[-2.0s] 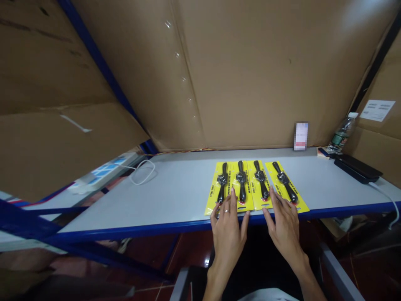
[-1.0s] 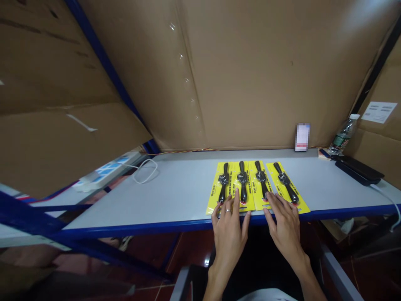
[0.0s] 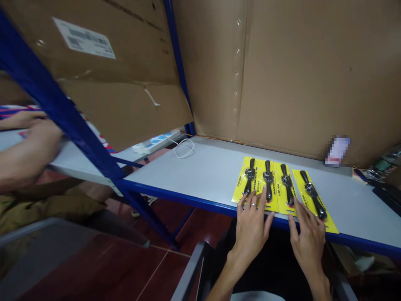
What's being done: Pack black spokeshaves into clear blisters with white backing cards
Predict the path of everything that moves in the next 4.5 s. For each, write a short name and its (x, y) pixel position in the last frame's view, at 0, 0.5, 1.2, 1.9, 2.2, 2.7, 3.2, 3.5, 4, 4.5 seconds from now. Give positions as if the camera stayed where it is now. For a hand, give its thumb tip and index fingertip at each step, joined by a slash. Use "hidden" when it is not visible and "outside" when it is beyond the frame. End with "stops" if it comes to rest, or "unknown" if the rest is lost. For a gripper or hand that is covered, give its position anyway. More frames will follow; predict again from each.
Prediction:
black spokeshave in yellow blister pack: (249, 176) (249, 176) (249, 176) (236, 163) (234, 159) stops
black spokeshave in yellow blister pack: (268, 180) (268, 180) (268, 180) (247, 172) (234, 170) stops
black spokeshave in yellow blister pack: (287, 184) (287, 184) (285, 184) (270, 180) (259, 180) stops
yellow and white backing card: (314, 198) (314, 198) (312, 197) (312, 199) (312, 198) (306, 198) (302, 199) (297, 199) (298, 200) (299, 202)
black spokeshave: (311, 190) (311, 190) (311, 190) (311, 192) (311, 191) (307, 191) (303, 192) (298, 191) stops
clear plastic blister: (313, 195) (313, 195) (312, 194) (312, 196) (312, 195) (307, 194) (303, 195) (298, 195) stops
left hand: (270, 210)/(269, 190) (271, 211)/(272, 196) (301, 227)/(293, 204) (249, 195)/(247, 185) (232, 185)/(227, 176) (270, 201)/(263, 186) (304, 238)/(302, 210) (298, 237)/(296, 211) (298, 236)/(295, 209) (291, 229)/(294, 217)
right hand: (290, 216)/(293, 199) (294, 217)/(293, 203) (317, 221)/(313, 205) (321, 221)/(316, 212) (320, 222)/(316, 212) (301, 225)/(307, 204) (297, 230)/(298, 212) (298, 232)/(297, 214) unknown

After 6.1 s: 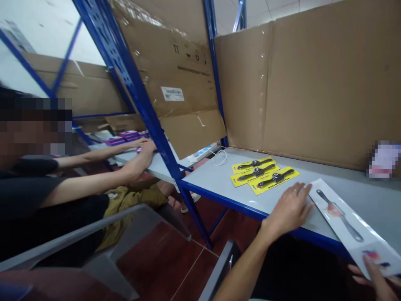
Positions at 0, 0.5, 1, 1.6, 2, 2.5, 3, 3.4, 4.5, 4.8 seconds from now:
yellow and white backing card: (348, 223) (335, 210) (324, 218) (328, 215) (326, 212) (326, 210) (327, 214) (325, 212) (323, 209) (322, 204)
left hand: (313, 205)/(313, 185) (328, 233)/(333, 218) (325, 227)/(323, 218) (320, 223)/(326, 203) (319, 224)/(326, 211) (321, 224)/(324, 219) (321, 222)/(322, 214) (317, 219)/(322, 209) (314, 215)/(319, 206) (315, 213)/(319, 200)

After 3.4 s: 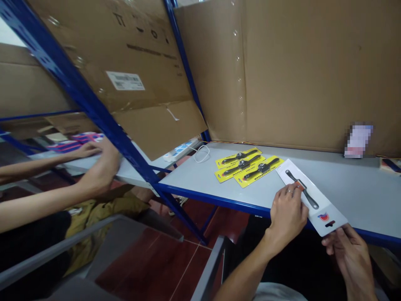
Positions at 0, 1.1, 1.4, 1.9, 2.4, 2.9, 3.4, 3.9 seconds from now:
yellow and white backing card: (309, 196) (306, 193) (306, 189) (318, 198) (313, 197) (304, 195) (289, 190) (295, 199)
left hand: (302, 203)/(306, 193) (299, 200)/(304, 190) (300, 197)/(303, 185) (313, 217)/(306, 190) (309, 227)/(314, 211) (307, 224)/(317, 215) (289, 220)/(305, 208) (286, 212)/(301, 201)
right hand: (333, 226)/(331, 223) (336, 227)/(326, 218) (325, 223)/(316, 217) (342, 234)/(339, 231) (326, 234)/(326, 236) (324, 229)/(316, 225) (310, 224)/(301, 219) (318, 235)/(307, 235)

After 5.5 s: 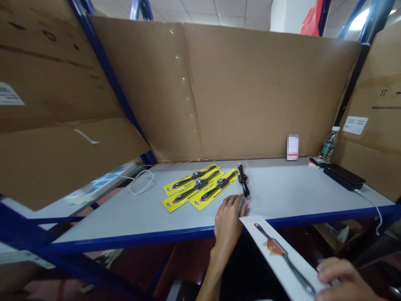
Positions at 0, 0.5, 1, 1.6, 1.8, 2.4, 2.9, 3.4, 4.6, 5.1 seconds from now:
yellow and white backing card: hidden (296, 199) (338, 183) (322, 190) (322, 188) (321, 186) (313, 193) stops
black spokeshave: (244, 180) (243, 182) (243, 188) (243, 188) (243, 188) (244, 188) (245, 188) (247, 191) (243, 196) (243, 197)
clear plastic blister: (245, 185) (246, 186) (248, 194) (247, 194) (247, 194) (249, 194) (252, 194) (257, 196) (252, 194) (278, 190)
left hand: (244, 203)/(245, 196) (249, 208)/(245, 202) (249, 210)/(244, 209) (248, 210)/(244, 209) (248, 210)/(244, 209) (251, 212)/(248, 206) (248, 212)/(251, 209) (250, 213)/(251, 209) (246, 210)/(247, 204) (245, 211)/(246, 202)

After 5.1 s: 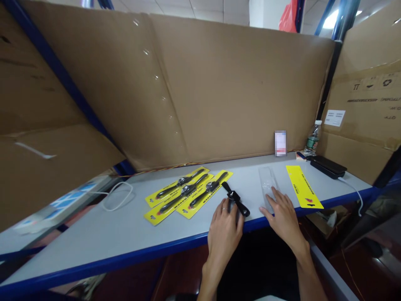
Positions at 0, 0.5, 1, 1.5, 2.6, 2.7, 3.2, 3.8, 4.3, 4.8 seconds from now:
black spokeshave: (234, 197) (234, 196) (236, 199) (232, 195) (219, 203) (222, 200) (224, 195) stops
clear plastic blister: (269, 186) (279, 180) stops
left hand: (238, 212)/(238, 203) (237, 213)/(237, 204) (232, 219)/(240, 204) (224, 218)/(228, 200) (207, 217)/(215, 201) (212, 212)/(217, 200) (227, 198)/(222, 198) stops
right hand: (262, 206)/(265, 195) (246, 212)/(246, 205) (238, 217)/(240, 213) (250, 210)/(245, 205) (218, 190)/(226, 189) (221, 187)/(227, 187) (221, 187)/(224, 186) stops

